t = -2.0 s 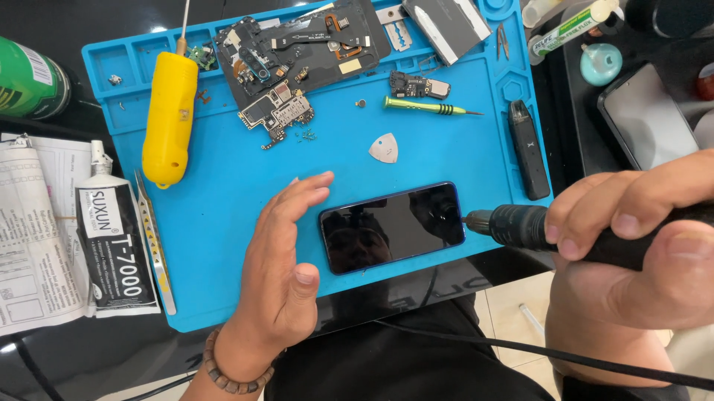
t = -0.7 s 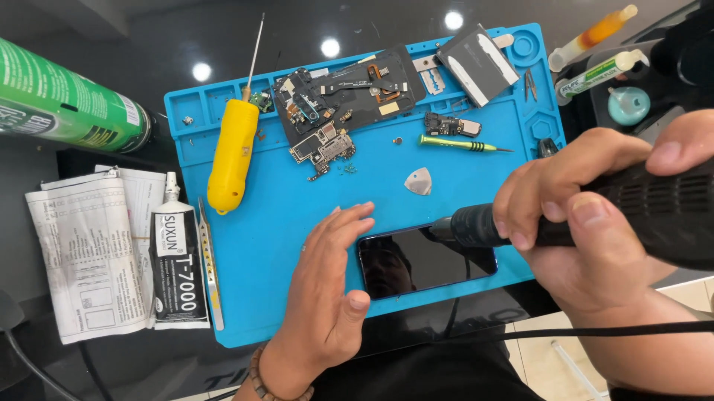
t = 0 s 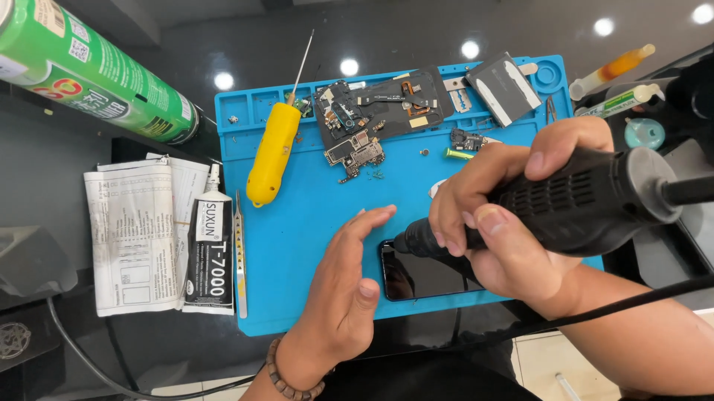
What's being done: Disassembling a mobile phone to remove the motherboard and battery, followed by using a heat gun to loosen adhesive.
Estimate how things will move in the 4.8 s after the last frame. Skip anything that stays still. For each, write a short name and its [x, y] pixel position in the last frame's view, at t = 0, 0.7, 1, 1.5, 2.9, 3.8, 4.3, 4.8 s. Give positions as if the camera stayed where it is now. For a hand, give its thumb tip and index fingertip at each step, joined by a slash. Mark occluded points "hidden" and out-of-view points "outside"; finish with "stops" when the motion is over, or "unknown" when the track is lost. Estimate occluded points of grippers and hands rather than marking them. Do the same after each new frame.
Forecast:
black heat gun: [541, 212] [530, 250] [524, 280] [566, 287] [655, 282] [527, 314] [516, 303] [517, 278]
left hand: [372, 282]/[388, 214] [363, 282]/[384, 213] [365, 285]/[386, 216] [377, 284]/[392, 217] [418, 282]/[410, 220] [228, 272]/[344, 201] [233, 269]/[347, 205] [282, 237]/[378, 178]
right hand: [490, 202]/[539, 174] [469, 250]/[511, 217] [475, 281]/[512, 248] [521, 286]/[566, 256] [702, 272]/[687, 278] [644, 345]/[586, 296] [643, 366]/[563, 284] [601, 311]/[555, 251]

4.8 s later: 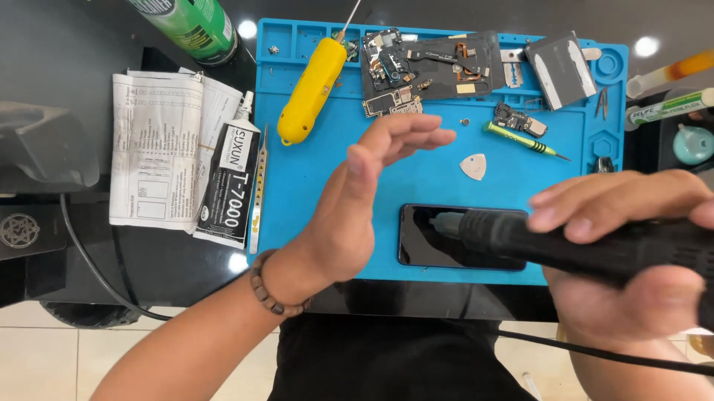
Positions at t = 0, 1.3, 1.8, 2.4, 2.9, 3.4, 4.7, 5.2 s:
black heat gun: [575, 245] hidden hidden [533, 205] [522, 213] [520, 216] [517, 217] [500, 235]
left hand: [351, 155]/[438, 127] [23, 295]/outside [15, 271]/outside [22, 271]/outside [23, 271]/outside [28, 263]/outside [10, 280]/outside [14, 272]/outside

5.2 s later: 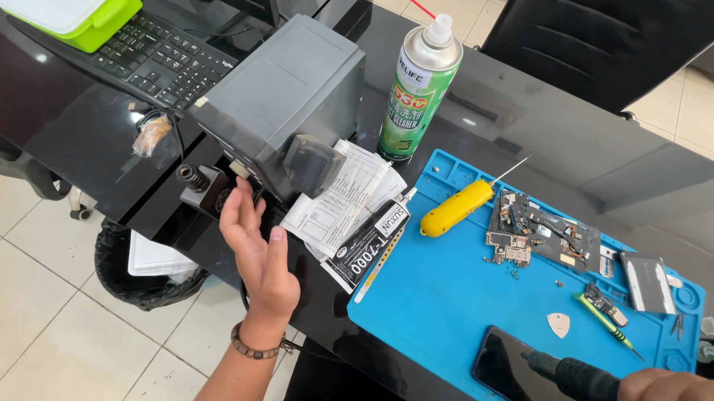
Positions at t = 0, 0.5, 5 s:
black heat gun: [593, 386] [592, 391] outside
left hand: [275, 230]/[240, 190] [277, 220]/[232, 183] [515, 383]/[516, 350]

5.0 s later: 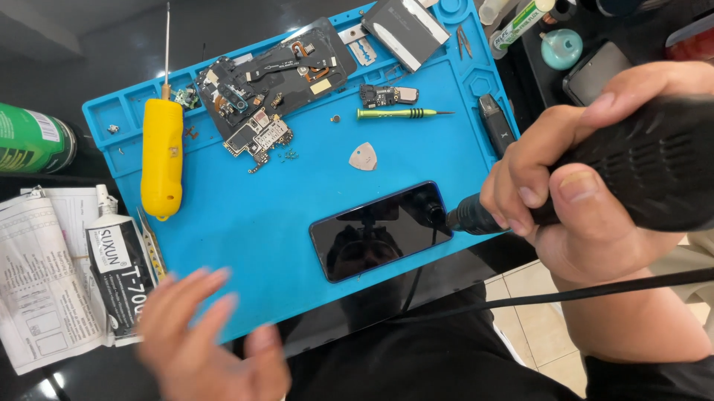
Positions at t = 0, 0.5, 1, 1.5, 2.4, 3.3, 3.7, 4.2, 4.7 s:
black heat gun: [591, 184] [628, 221] [605, 225] [531, 235] [446, 257] [344, 290] [308, 296] [313, 286] [303, 282]
left hand: [306, 313]/[287, 277] [453, 308]/[443, 226] [421, 285]/[403, 215] [329, 266]/[346, 203] [276, 283]/[324, 204] [213, 285]/[299, 205] [186, 283]/[291, 205] [182, 284]/[288, 207] [189, 230]/[284, 182]
right hand: [571, 167]/[607, 123] [645, 212]/[668, 168] [636, 216]/[655, 174] [595, 229]/[594, 186] [510, 260]/[489, 221] [391, 305]/[376, 266] [345, 314]/[341, 276] [299, 319]/[364, 296] [338, 295]/[336, 270]

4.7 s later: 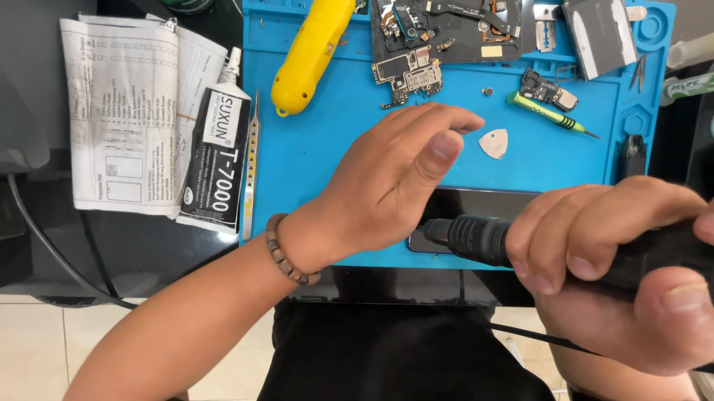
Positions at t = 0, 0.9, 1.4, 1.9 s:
black heat gun: [575, 251] [541, 190] stops
left hand: [448, 143]/[481, 136] [399, 112]/[459, 120] [396, 108]/[457, 117] [391, 110]/[454, 115]
right hand: [676, 283]/[651, 255] [623, 202]/[583, 215] [619, 194]/[581, 206] [629, 201]/[594, 209]

